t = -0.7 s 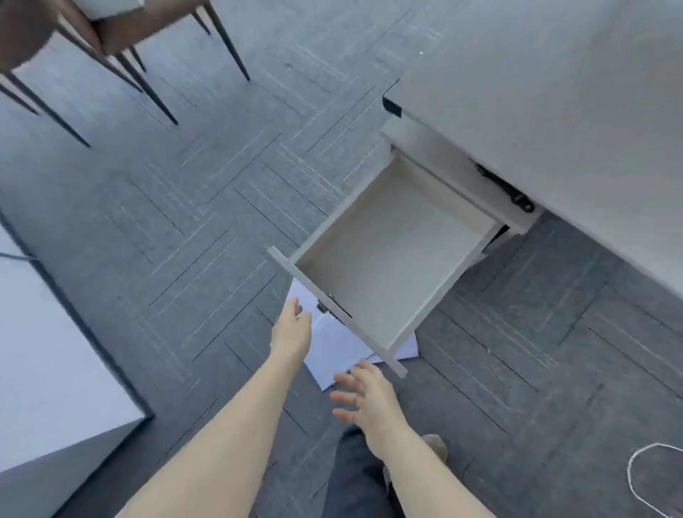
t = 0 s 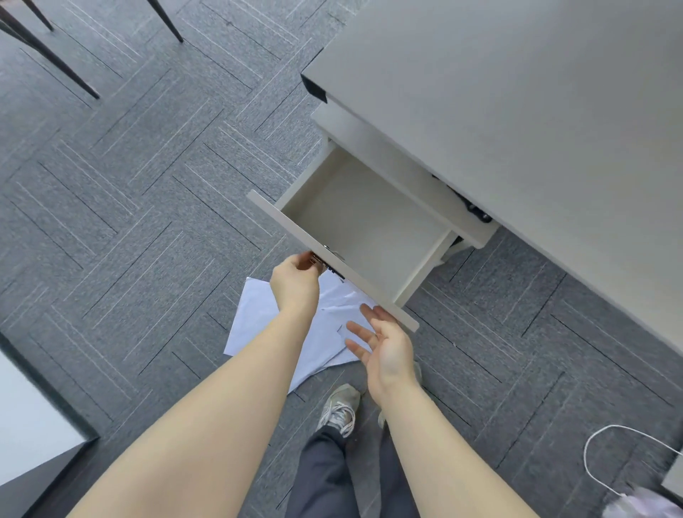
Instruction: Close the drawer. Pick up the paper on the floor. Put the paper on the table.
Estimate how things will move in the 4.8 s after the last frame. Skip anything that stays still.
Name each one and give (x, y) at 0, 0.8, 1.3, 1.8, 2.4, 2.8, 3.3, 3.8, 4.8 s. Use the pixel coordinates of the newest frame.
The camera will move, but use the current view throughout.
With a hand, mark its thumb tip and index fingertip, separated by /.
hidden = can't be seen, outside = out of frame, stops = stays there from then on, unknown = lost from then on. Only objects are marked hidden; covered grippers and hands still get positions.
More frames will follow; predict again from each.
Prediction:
light grey cabinet drawer: (337, 261) (384, 204) stops
bunch of white paper sheets: (318, 333) (318, 333) (318, 333) (318, 333) (318, 333) (328, 320) (339, 308) (323, 286) outside
left hand: (319, 266)/(321, 256) (380, 199)/(375, 194) (373, 191)/(376, 204) (257, 295)/(260, 300) (247, 324)/(229, 321) (278, 324)/(266, 316) (298, 319)/(296, 312) (261, 324)/(260, 315) outside
right hand: (373, 320)/(369, 306) (432, 254)/(433, 232) (429, 250)/(431, 232) (339, 328)/(340, 319) (321, 353)/(330, 366) (319, 347)/(331, 355) (324, 330)/(328, 335) (306, 336)/(307, 346) unknown

